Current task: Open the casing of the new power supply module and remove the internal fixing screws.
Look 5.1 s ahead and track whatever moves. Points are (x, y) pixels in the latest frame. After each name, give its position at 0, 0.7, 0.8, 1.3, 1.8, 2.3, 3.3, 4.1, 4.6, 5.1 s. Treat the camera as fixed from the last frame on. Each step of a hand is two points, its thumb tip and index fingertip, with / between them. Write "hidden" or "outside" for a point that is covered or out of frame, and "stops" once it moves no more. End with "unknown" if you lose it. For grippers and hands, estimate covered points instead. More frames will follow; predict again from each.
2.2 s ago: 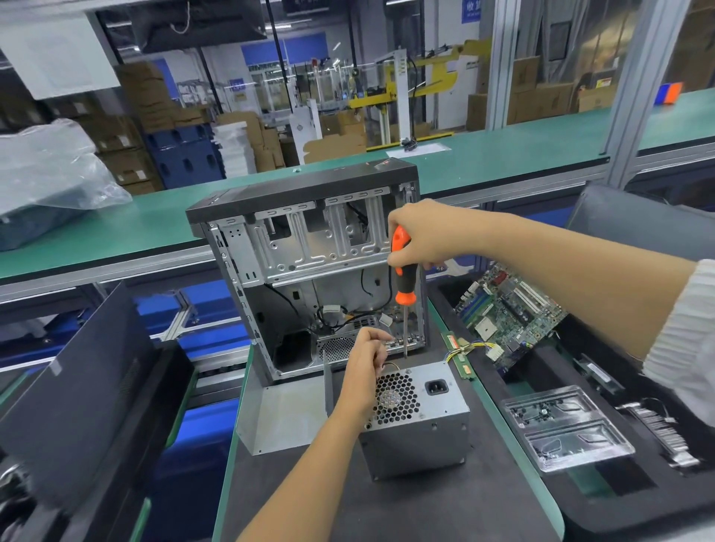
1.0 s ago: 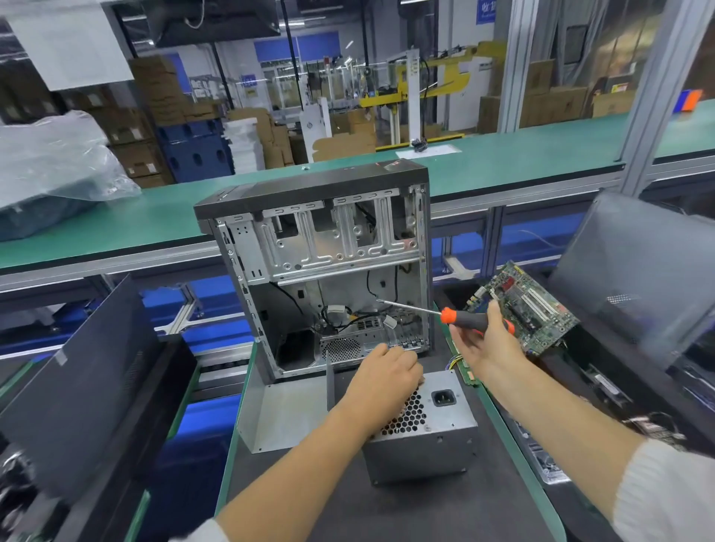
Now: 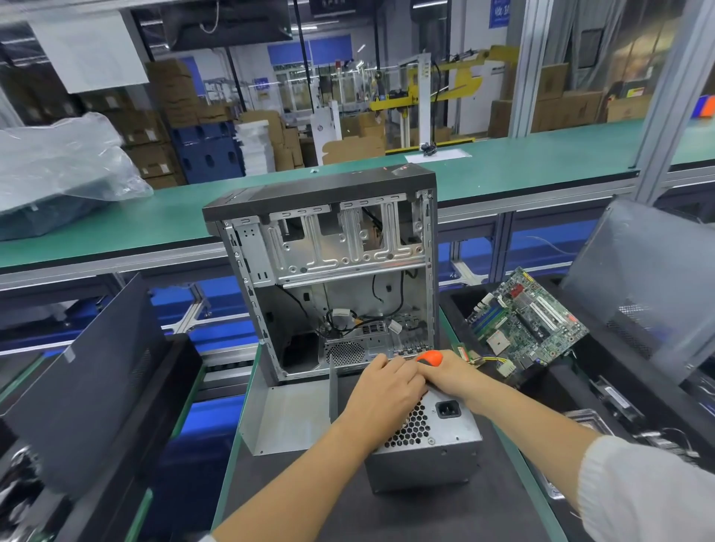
orange and black screwdriver: (431, 358) (435, 355) (436, 356) (435, 357) (435, 356) (433, 307) (430, 364) (421, 375) (430, 380) (434, 382)
left hand: (418, 390)/(412, 392) (424, 386)/(419, 388) (423, 379)/(422, 377) (409, 376)/(413, 375) (397, 363)/(392, 358) (385, 353)/(409, 376) (388, 354)/(407, 381) (411, 374)/(426, 388) (442, 424)/(444, 424) (448, 417)/(454, 411)
right hand: (404, 366)/(409, 374) (424, 372)/(425, 371) (427, 372)/(431, 371) (409, 366)/(437, 372) (402, 357)/(418, 374) (434, 287)/(442, 301) (406, 334)/(444, 348) (392, 349)/(421, 347) (422, 370)/(416, 332) (392, 336)/(436, 334)

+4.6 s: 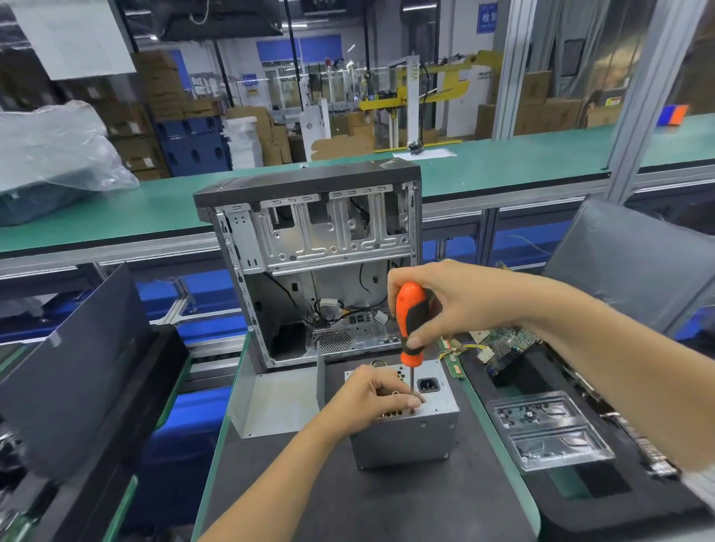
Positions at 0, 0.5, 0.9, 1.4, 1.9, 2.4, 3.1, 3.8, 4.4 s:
left hand: (423, 398)/(425, 398) (429, 391)/(434, 386) (436, 396)/(432, 395) (432, 390)/(421, 402) (434, 395)/(432, 397) (431, 392)/(431, 398) (427, 392)/(426, 403) (425, 382)/(429, 403) (430, 383)/(432, 402)
right hand: (405, 342)/(399, 308) (377, 313)/(418, 311) (410, 346)/(398, 336) (394, 316)/(431, 319) (419, 319)/(407, 330) (387, 322)/(434, 313) (384, 307)/(419, 296) (383, 307)/(416, 295) (384, 301)/(427, 298)

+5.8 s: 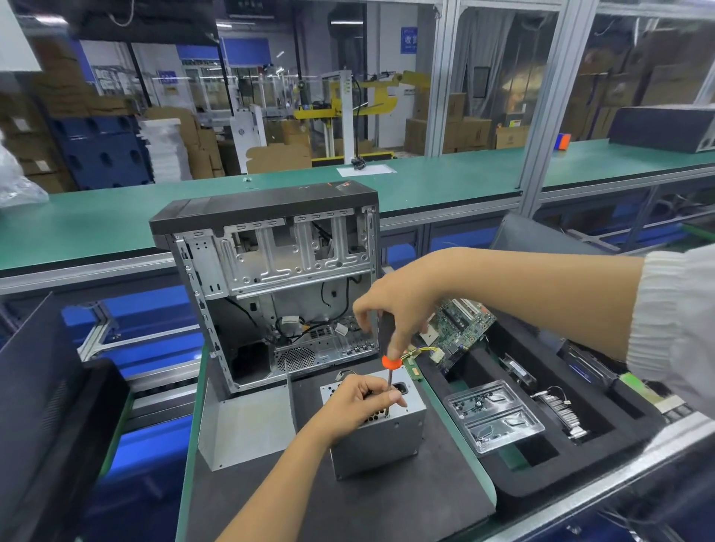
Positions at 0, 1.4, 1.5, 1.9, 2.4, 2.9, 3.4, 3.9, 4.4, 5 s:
orange and black screwdriver: (391, 356) (387, 330) (390, 325) (407, 313) (405, 322) (430, 319) (419, 339) (414, 343) (400, 341) (387, 340)
left hand: (402, 387)/(405, 403) (364, 382)/(387, 382) (372, 378)/(385, 385) (398, 419)/(383, 410) (394, 413)/(386, 410) (356, 362)/(357, 369) (354, 360)/(368, 374) (356, 360)/(372, 373) (373, 364)/(386, 368) (383, 373)/(392, 367)
right hand: (386, 351)/(373, 325) (384, 310)/(374, 305) (386, 304)/(379, 297) (399, 293)/(409, 269) (406, 302)/(419, 287) (441, 288)/(450, 294) (415, 319)/(429, 320) (411, 325)/(423, 321) (381, 320)/(414, 308) (361, 305)/(389, 292)

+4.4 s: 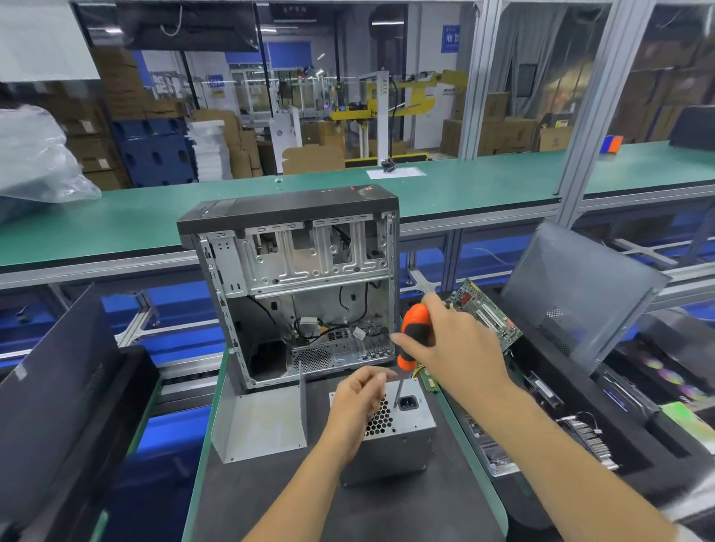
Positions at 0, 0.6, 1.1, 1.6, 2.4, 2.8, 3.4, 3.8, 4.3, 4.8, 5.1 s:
orange and black screwdriver: (408, 354) (395, 351) (399, 350) (398, 354) (397, 352) (396, 336) (408, 352) stops
left hand: (382, 374)/(396, 379) (392, 384)/(402, 379) (400, 385)/(404, 380) (401, 388)/(405, 382) (397, 384)/(403, 381) (388, 378)/(397, 373) (372, 372)/(392, 370) (372, 374)/(391, 372) (373, 374)/(391, 372) (375, 373)/(397, 373) (373, 368)/(397, 375)
right hand: (389, 331)/(425, 320) (370, 314)/(401, 302) (416, 336)/(389, 324) (372, 326)/(393, 315) (397, 328)/(385, 329) (403, 317)/(388, 313) (403, 333)/(408, 322) stops

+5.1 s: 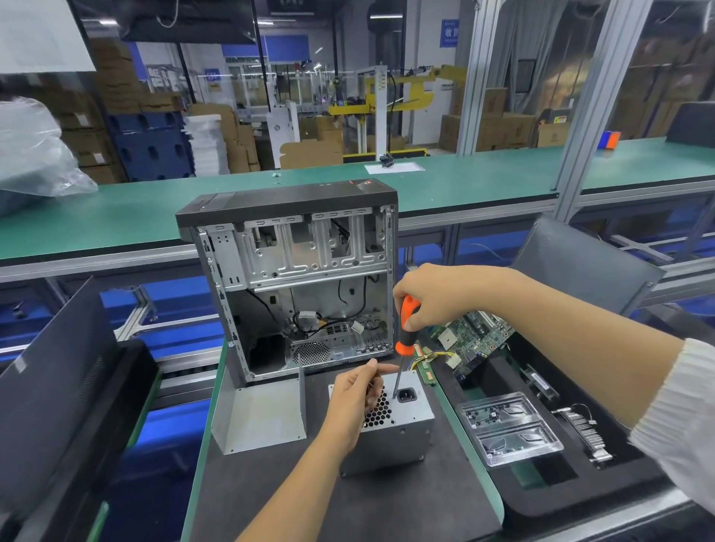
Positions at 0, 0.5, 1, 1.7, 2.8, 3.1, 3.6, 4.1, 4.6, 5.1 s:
left hand: (372, 360)/(396, 367) (391, 376)/(403, 371) (401, 375)/(408, 373) (400, 376)/(408, 376) (400, 373)/(406, 375) (400, 373)/(405, 378) (400, 374)/(407, 377) stops
right hand: (402, 325)/(409, 315) (381, 321)/(388, 316) (367, 316)/(413, 310) (359, 307)/(417, 304) (394, 339)/(376, 309) (367, 309)/(405, 303) (358, 313)/(401, 315) (360, 316)/(412, 309) (364, 320)/(407, 301) (352, 329)/(403, 307)

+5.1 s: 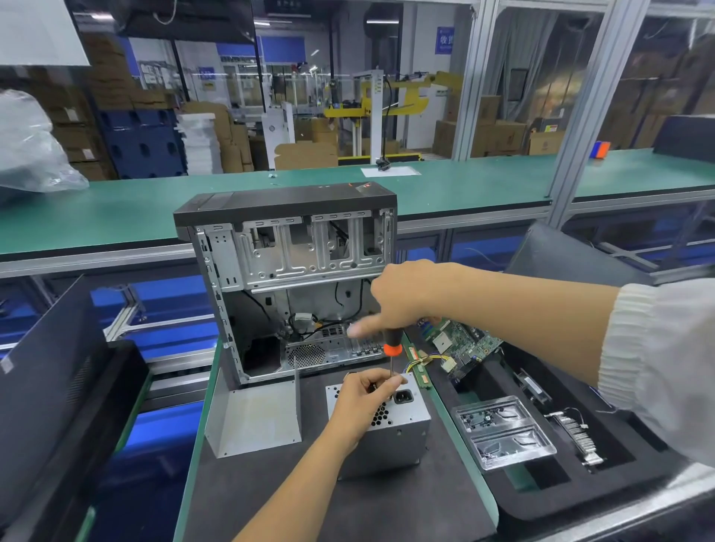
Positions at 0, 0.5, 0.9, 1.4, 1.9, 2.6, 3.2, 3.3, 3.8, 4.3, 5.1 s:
orange and black screwdriver: (392, 344) (392, 345) (395, 347) (400, 339) (402, 316) (439, 312) (457, 348) (456, 349) (455, 352) (455, 352) (447, 344)
left hand: (401, 378)/(407, 384) (403, 378)/(408, 387) (403, 378)/(408, 385) (378, 384)/(398, 374) (362, 354)/(392, 371) (380, 359)/(400, 356) stops
right hand: (353, 332)/(403, 311) (364, 326)/(412, 306) (359, 335)/(408, 315) (406, 320)/(391, 316) (407, 292)/(401, 288) (445, 285)/(459, 284) (450, 322)/(469, 322) (451, 326)/(469, 324) (451, 330)/(469, 329) (449, 328)/(469, 328) (444, 313)/(472, 317)

